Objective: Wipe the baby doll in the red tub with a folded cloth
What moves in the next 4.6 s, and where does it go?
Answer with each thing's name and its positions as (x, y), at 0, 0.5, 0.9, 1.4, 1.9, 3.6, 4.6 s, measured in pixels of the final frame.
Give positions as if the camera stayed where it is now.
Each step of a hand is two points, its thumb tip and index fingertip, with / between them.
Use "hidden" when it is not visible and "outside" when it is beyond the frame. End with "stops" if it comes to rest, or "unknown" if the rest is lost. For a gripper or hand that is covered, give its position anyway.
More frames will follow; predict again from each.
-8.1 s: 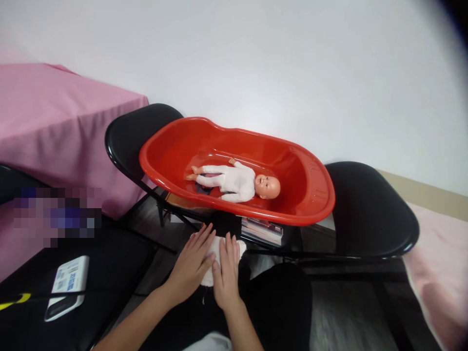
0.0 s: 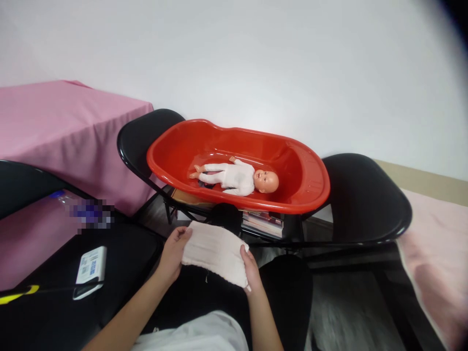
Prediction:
white patterned cloth: (215, 253) (214, 252) (214, 247) (216, 243) (215, 243) (212, 244) (218, 246)
right hand: (242, 246)/(235, 244) (240, 244)/(232, 243) (245, 239)/(236, 239) (245, 227)/(237, 227) (246, 240)/(233, 236) unknown

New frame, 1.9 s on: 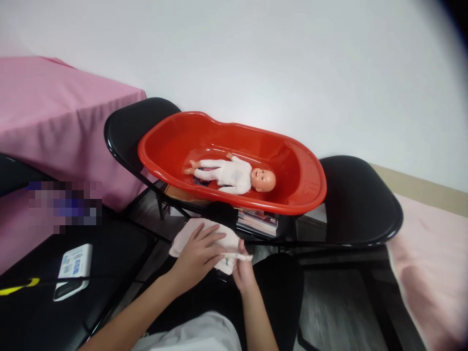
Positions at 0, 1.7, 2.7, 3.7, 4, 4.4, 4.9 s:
left hand: (222, 254)/(227, 255) (235, 263)/(242, 258) (189, 236)/(211, 230) (227, 255)/(236, 250) (227, 241)/(234, 228) (216, 251)/(223, 230) (219, 270)/(226, 248)

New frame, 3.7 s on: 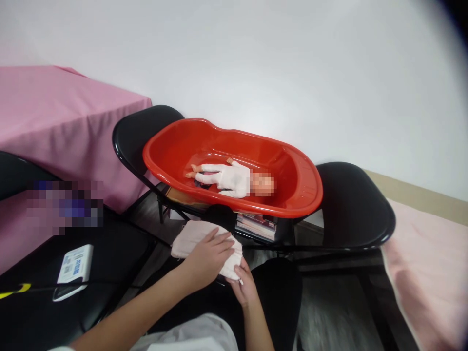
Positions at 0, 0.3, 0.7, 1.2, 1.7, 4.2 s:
white patterned cloth: (207, 246) (211, 249) (211, 248) (209, 246) (208, 248) (266, 172)
left hand: (226, 256)/(235, 252) (225, 242)/(233, 230) (214, 252)/(222, 231) (217, 272)/(224, 249) (217, 269)/(224, 254) (257, 189)/(259, 176)
right hand: (234, 267)/(233, 252) (233, 268)/(232, 255) (235, 262)/(233, 253) (240, 255)/(234, 249) (242, 254)/(231, 249) (261, 167)/(262, 180)

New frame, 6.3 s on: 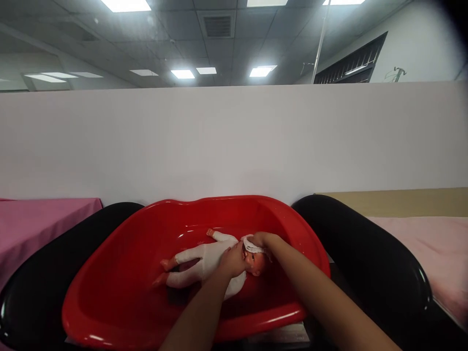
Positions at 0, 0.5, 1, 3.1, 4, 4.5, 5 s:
left hand: (252, 268)/(248, 247) (248, 263)/(246, 239) (245, 266)/(243, 236) (245, 262)/(243, 240) (244, 260)/(243, 239) (245, 260)/(243, 241) (249, 263)/(243, 243)
right hand: (246, 236)/(254, 247) (251, 260)/(244, 247) (246, 248)/(249, 243) (257, 266)/(244, 241) (252, 250)/(245, 242) (256, 255)/(245, 242) (253, 267)/(239, 242)

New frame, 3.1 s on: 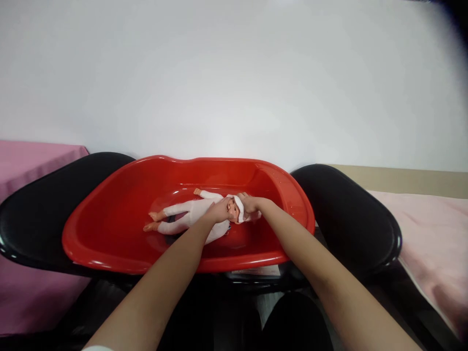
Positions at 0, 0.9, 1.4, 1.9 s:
right hand: (245, 223)/(236, 201) (242, 209)/(236, 202) (245, 213)/(237, 202) (241, 223)/(231, 202)

